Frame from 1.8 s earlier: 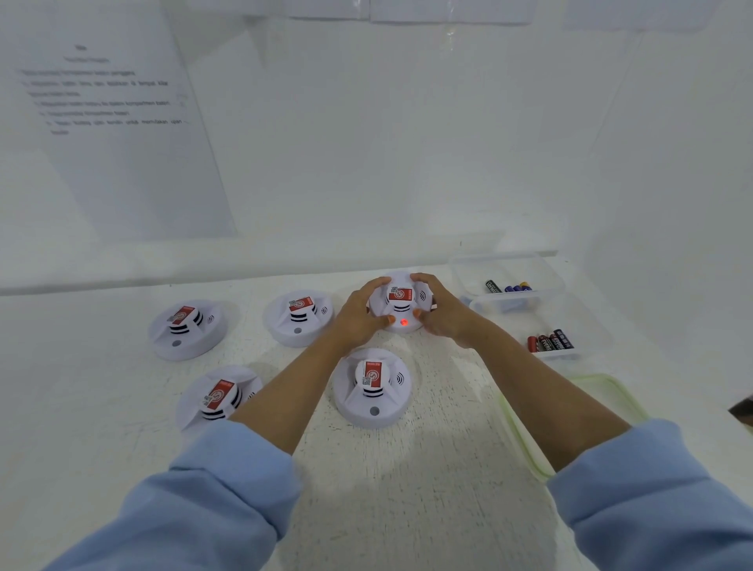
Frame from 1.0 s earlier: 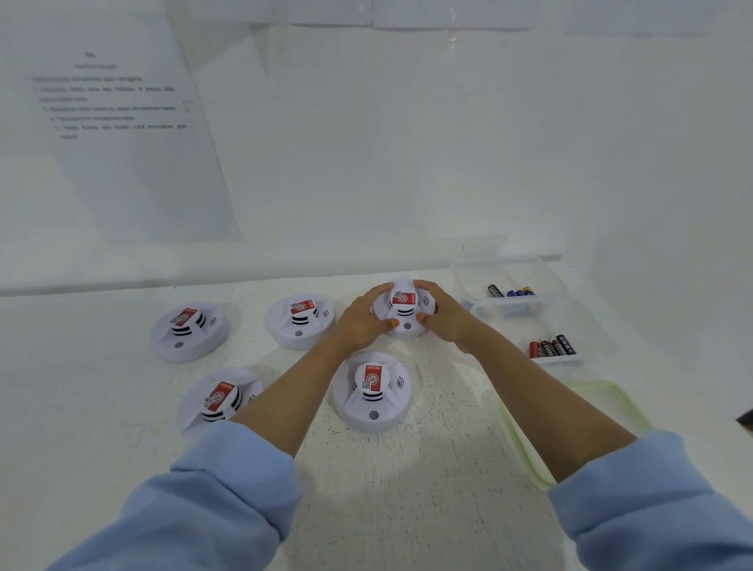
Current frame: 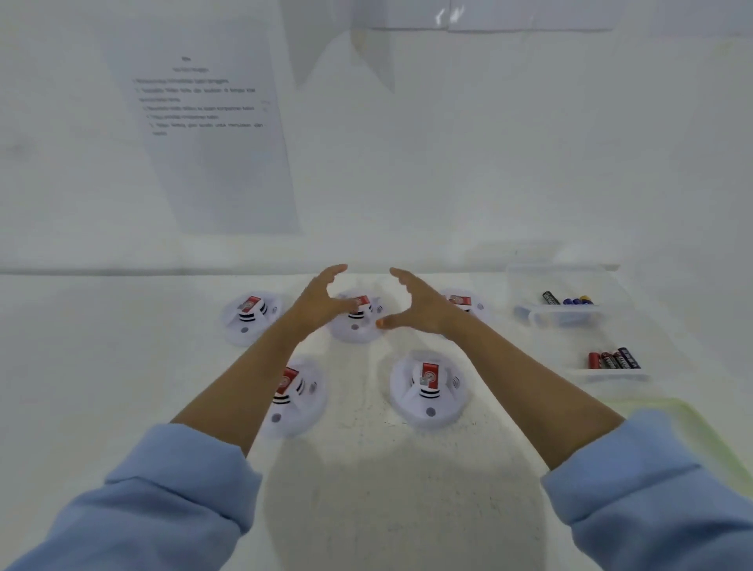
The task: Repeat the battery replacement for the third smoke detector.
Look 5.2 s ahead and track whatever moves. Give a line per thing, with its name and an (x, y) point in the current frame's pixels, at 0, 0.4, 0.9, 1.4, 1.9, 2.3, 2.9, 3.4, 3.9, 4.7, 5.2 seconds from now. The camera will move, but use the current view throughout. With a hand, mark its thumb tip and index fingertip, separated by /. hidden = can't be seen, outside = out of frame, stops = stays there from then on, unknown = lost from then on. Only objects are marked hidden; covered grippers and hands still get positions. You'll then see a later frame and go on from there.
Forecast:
white round smoke detector: (359, 317) (356, 310) (416, 275) (566, 263) (593, 266) (592, 278) (597, 284) (587, 282) (588, 282) (592, 283) (592, 289)
white mounting plate: hidden hidden hidden hidden (583, 265) (582, 277) (581, 281) (579, 280) (580, 280) (582, 281) (580, 286)
left hand: (359, 307)/(349, 266) (360, 340)/(360, 312) (411, 310)/(405, 258) (576, 311)/(543, 234) (592, 317)/(551, 236) (598, 325)/(561, 246) (610, 323)/(572, 252) (586, 327)/(568, 252) (586, 327)/(565, 251) (589, 329)/(574, 253) (589, 334)/(572, 257)
right hand: (378, 324)/(392, 270) (356, 342)/(376, 294) (418, 308)/(430, 250) (593, 242)/(579, 214) (596, 266)/(593, 251) (589, 279)/(591, 261) (589, 307)/(574, 258) (589, 308)/(566, 253) (598, 310)/(578, 255) (598, 308)/(575, 255) (601, 317)/(577, 260)

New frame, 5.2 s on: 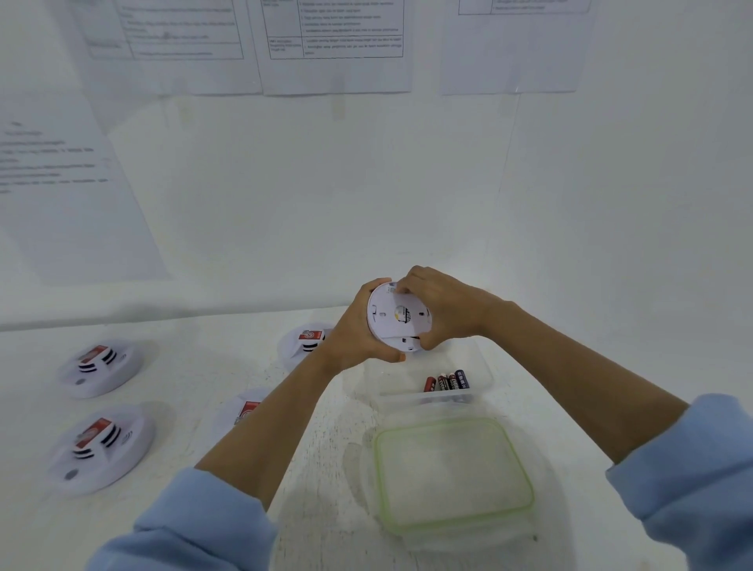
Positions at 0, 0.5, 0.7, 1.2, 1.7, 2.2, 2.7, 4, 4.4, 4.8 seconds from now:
white round smoke detector: (399, 317) (402, 315) (402, 311) (397, 305) (399, 310) (399, 307) (399, 300) (385, 324) (358, 357) (363, 367)
white mounting plate: (401, 314) (403, 313) (404, 308) (401, 303) (402, 307) (404, 304) (404, 297) (418, 331) (442, 439) (439, 472)
left hand: (403, 360)/(395, 288) (406, 360)/(399, 287) (407, 354)/(397, 281) (404, 350)/(393, 277) (404, 353)/(395, 279) (406, 350)/(396, 279) (406, 345)/(393, 272) (401, 379)/(380, 296) (381, 421)/(342, 324) (383, 432)/(347, 333)
right hand: (418, 343)/(399, 290) (420, 342)/(402, 288) (420, 337)/(407, 285) (407, 331)/(395, 279) (410, 335)/(402, 288) (408, 333)/(403, 283) (414, 329)/(399, 271) (437, 364)/(415, 307) (473, 477)/(433, 414) (400, 378)/(392, 333)

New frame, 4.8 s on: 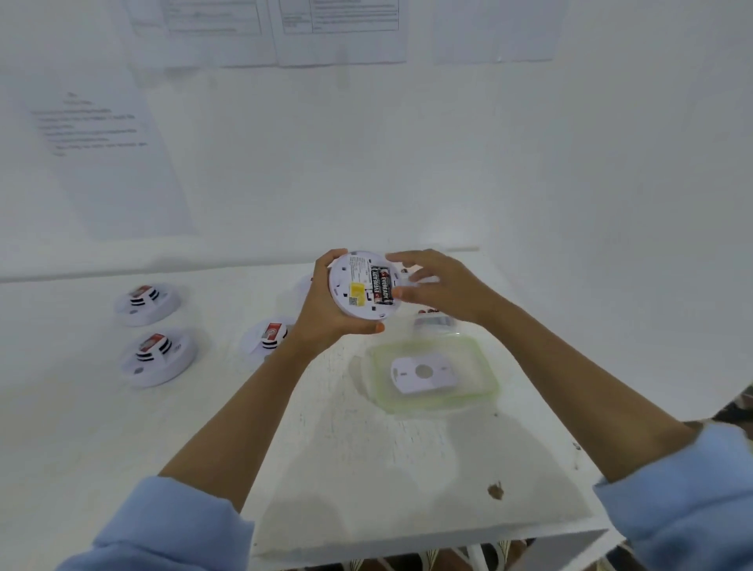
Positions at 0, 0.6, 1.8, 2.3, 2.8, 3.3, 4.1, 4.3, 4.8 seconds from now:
white round smoke detector: (364, 285) (377, 262) (380, 252) (366, 252) (376, 247) (368, 243) (359, 243) stops
black AA battery: (386, 285) (396, 260) (396, 252) (411, 306) (381, 312) stops
black AA battery: (376, 284) (386, 258) (389, 251) (379, 250) (386, 244) (393, 229) (390, 309) stops
left hand: (379, 331)/(351, 260) (383, 301)/(375, 242) (390, 284)/(373, 233) (373, 287)/(357, 231) (387, 280)/(365, 227) (380, 278)/(359, 225) (368, 273)/(349, 223) stops
right hand: (392, 288)/(386, 256) (389, 275)/(384, 247) (388, 273)/(385, 244) (406, 319)/(417, 300) (385, 241)/(390, 234) (391, 230)/(397, 221) (376, 278)/(378, 276) (379, 277)/(374, 275) (392, 229)/(388, 222)

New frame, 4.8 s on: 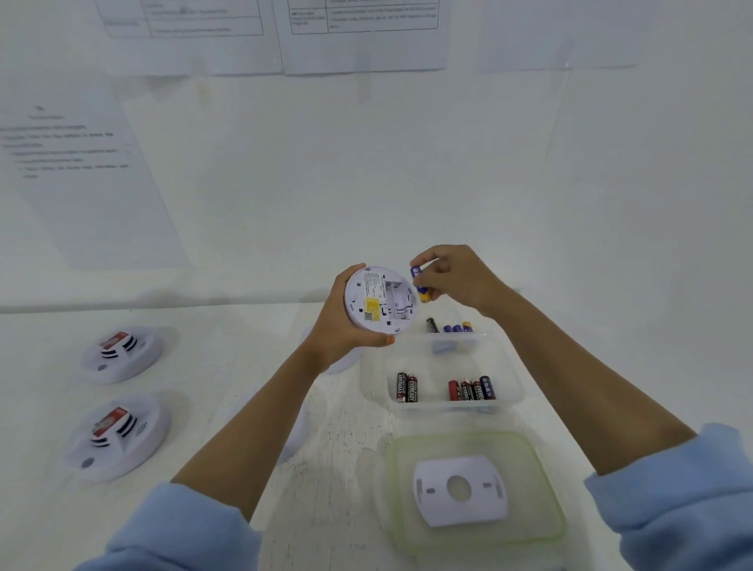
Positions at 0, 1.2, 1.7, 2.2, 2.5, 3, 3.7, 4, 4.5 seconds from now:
white round smoke detector: (380, 301) (398, 299) (389, 295) (388, 296) (388, 297) (393, 303) (396, 304) (399, 306) (396, 298)
blue and yellow AA battery: (420, 283) (411, 297) (400, 293) (398, 296) (398, 296) (404, 303) (408, 303) (412, 306) (410, 297)
blue and yellow AA battery: hidden hidden hidden (444, 313) (431, 267) (417, 284) (429, 291) (420, 284) (420, 298)
left hand: (392, 343)/(371, 274) (409, 344)/(393, 271) (398, 339)/(382, 269) (396, 339)/(381, 271) (397, 341)/(381, 272) (403, 350)/(385, 275) (407, 357)/(389, 277) (412, 354)/(393, 278) (411, 347)/(386, 273)
right hand: (419, 281)/(414, 271) (405, 310)/(409, 287) (448, 326)/(439, 331) (430, 307)/(432, 311) (437, 271)/(424, 262) (416, 287)/(420, 270) (429, 297)/(425, 289) (414, 294)/(410, 263) (421, 290)/(413, 272)

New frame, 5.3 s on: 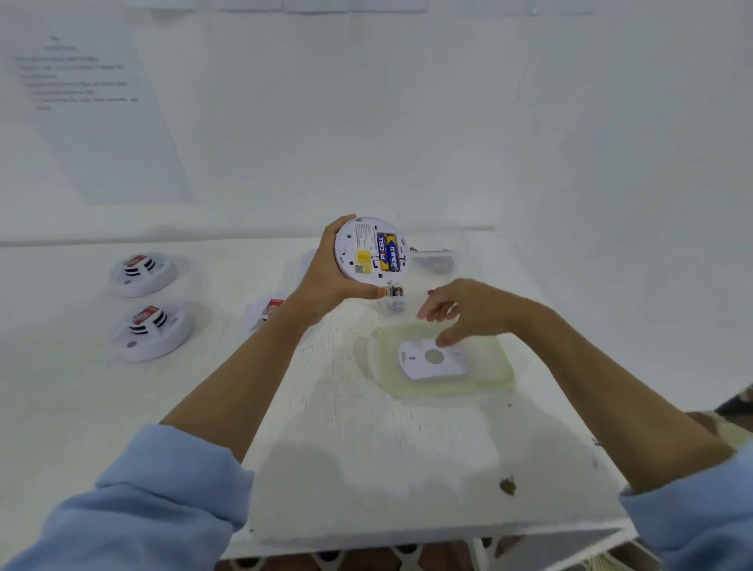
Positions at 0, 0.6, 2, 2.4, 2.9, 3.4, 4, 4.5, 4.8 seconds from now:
white round smoke detector: (371, 252) (365, 273) (370, 225) (364, 220) (317, 228) (241, 251) (251, 258) stops
white mounting plate: (433, 358) (444, 294) (373, 225) (368, 219) hidden hidden hidden hidden hidden
blue and yellow AA battery: (382, 252) (377, 271) hidden hidden hidden hidden hidden hidden hidden
blue and yellow AA battery: (393, 253) (388, 273) hidden hidden hidden hidden hidden hidden hidden
left hand: (386, 298)/(360, 227) (380, 320)/(349, 246) (380, 263)/(364, 204) (387, 251)/(372, 189) (335, 243)/(299, 190) (237, 260)/(234, 230) (247, 266)/(246, 239) stops
right hand: (436, 345)/(419, 318) (446, 318)/(438, 278) (372, 242)/(361, 208) (362, 233)/(358, 200) (326, 224)/(327, 200) (238, 259)/(263, 233) (245, 272)/(275, 239) stops

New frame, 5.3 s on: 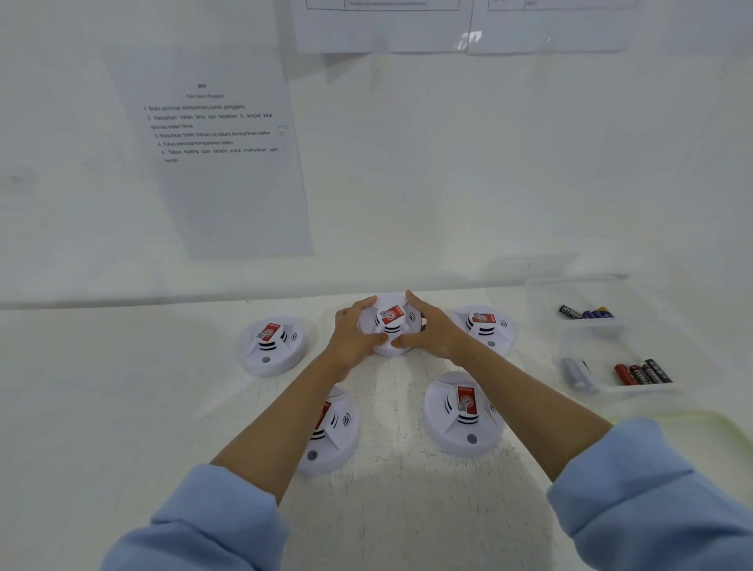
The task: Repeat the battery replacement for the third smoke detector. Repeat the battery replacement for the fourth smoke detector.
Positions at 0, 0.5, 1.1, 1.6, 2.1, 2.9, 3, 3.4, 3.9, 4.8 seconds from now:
white round smoke detector: (391, 323) (380, 329) (379, 329) (380, 329) (379, 330) (379, 330) (379, 329) (379, 330) (382, 334) (371, 347)
left hand: (390, 335)/(377, 298) (375, 344)/(368, 306) (374, 344)/(369, 307) (373, 344)/(368, 307) (374, 345)/(368, 308) (374, 345)/(367, 307) (374, 345)/(367, 307) (373, 344)/(367, 307) (373, 339)/(366, 309) (314, 483)/(307, 377)
right hand: (391, 341)/(407, 294) (396, 341)/(390, 305) (393, 340)/(389, 308) (394, 342)/(389, 308) (393, 341)/(388, 308) (393, 342)/(390, 309) (393, 342)/(390, 308) (395, 342)/(391, 308) (395, 343)/(395, 312) (321, 466)/(345, 377)

